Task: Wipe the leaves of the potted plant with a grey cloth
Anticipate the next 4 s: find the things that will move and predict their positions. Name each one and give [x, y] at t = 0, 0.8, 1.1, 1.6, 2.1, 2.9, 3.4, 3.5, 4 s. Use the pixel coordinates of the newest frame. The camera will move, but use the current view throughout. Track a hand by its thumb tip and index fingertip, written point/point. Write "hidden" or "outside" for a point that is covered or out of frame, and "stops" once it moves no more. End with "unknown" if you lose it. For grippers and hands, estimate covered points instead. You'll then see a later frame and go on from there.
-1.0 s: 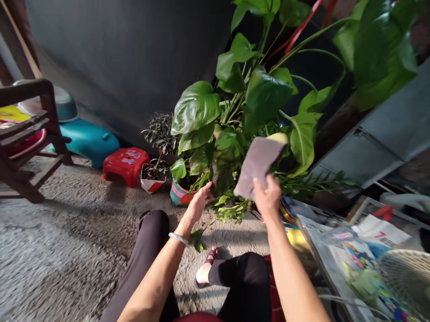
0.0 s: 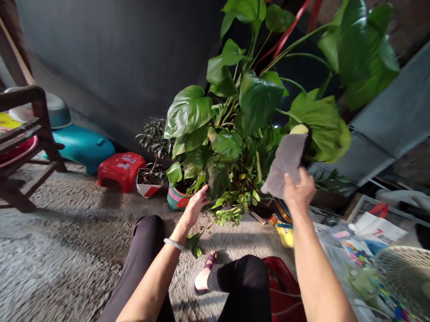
grey cloth with yellow backing: [285, 164] [241, 222] [240, 165] [227, 154] [252, 199] [230, 227] [222, 224] [227, 228] [217, 216]
left hand: [201, 193]/[208, 186] [198, 192]/[204, 185] [199, 193]/[206, 186] [191, 188]/[204, 186] [191, 188]/[204, 184] [198, 193]/[206, 187] [196, 191]/[203, 187] [193, 190]/[202, 186] [187, 187]/[196, 185]
right hand: [281, 178]/[287, 170] [249, 215]/[248, 209] [247, 180]/[246, 170] [235, 172]/[233, 159] [257, 206]/[256, 198] [238, 221]/[238, 215] [228, 217]/[221, 205] [235, 220]/[229, 207] [224, 210]/[213, 200]

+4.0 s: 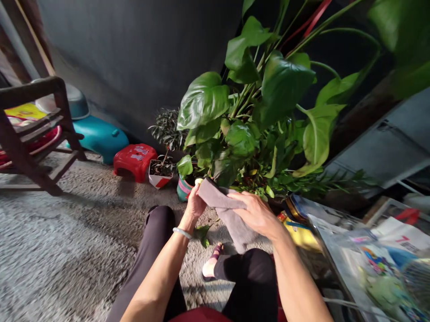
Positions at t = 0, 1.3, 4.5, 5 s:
grey cloth with yellow backing: [229, 211] [245, 222] hidden [292, 254]
left hand: [198, 180]/[207, 179] [215, 186]/[210, 178] [229, 230]/[224, 220] [275, 195]/[273, 183]
right hand: [237, 206]/[225, 195] [256, 224]/[253, 212] unknown

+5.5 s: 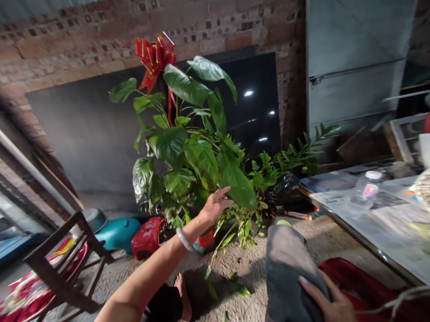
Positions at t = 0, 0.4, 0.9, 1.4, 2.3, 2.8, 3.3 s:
grey cloth with yellow backing: [291, 271] [268, 205] [209, 237] [237, 227] [233, 256] [231, 270] [223, 210]
left hand: [234, 202]/[232, 189] [200, 207]/[201, 201] [188, 201]/[196, 205] [187, 199]/[198, 202] [207, 207]/[210, 200] [209, 210]/[209, 201] [202, 204]/[209, 202]
right hand: [297, 273]/[301, 266] [270, 204]/[276, 198] [214, 228]/[209, 218] [236, 216]/[237, 211] unknown

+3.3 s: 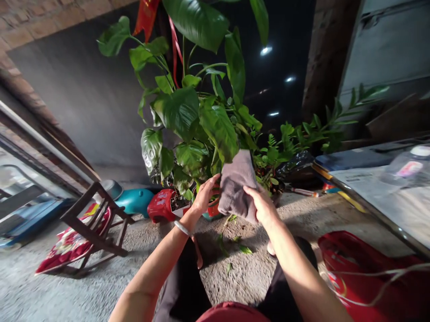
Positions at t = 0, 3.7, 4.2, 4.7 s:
grey cloth with yellow backing: [237, 185] [219, 214] [225, 217] [223, 241]
left hand: [214, 179]/[220, 177] [197, 178]/[198, 177] [196, 177]/[196, 177] [191, 180]/[192, 181]
right hand: [243, 188]/[243, 182] [222, 202]/[223, 195] [227, 206]/[229, 204] [223, 224]/[220, 225]

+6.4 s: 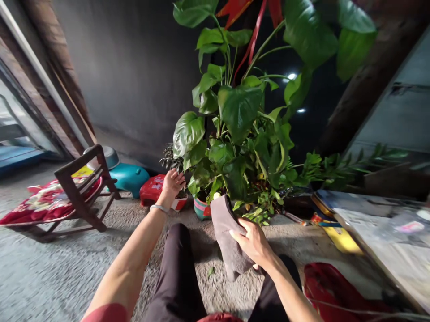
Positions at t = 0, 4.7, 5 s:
grey cloth with yellow backing: [229, 235] hidden [264, 178]
left hand: [178, 169]/[178, 173] [174, 146]/[174, 148] [194, 156]/[188, 154]

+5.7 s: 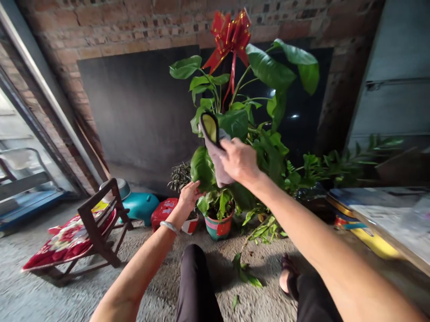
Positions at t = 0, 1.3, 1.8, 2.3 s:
grey cloth with yellow backing: [216, 150] outside [340, 171] [304, 237]
left hand: [201, 180]/[196, 182] [269, 153]/[265, 154] unknown
right hand: [225, 157]/[221, 151] [402, 157]/[405, 159] [350, 165]/[343, 152] [305, 224]/[297, 217]

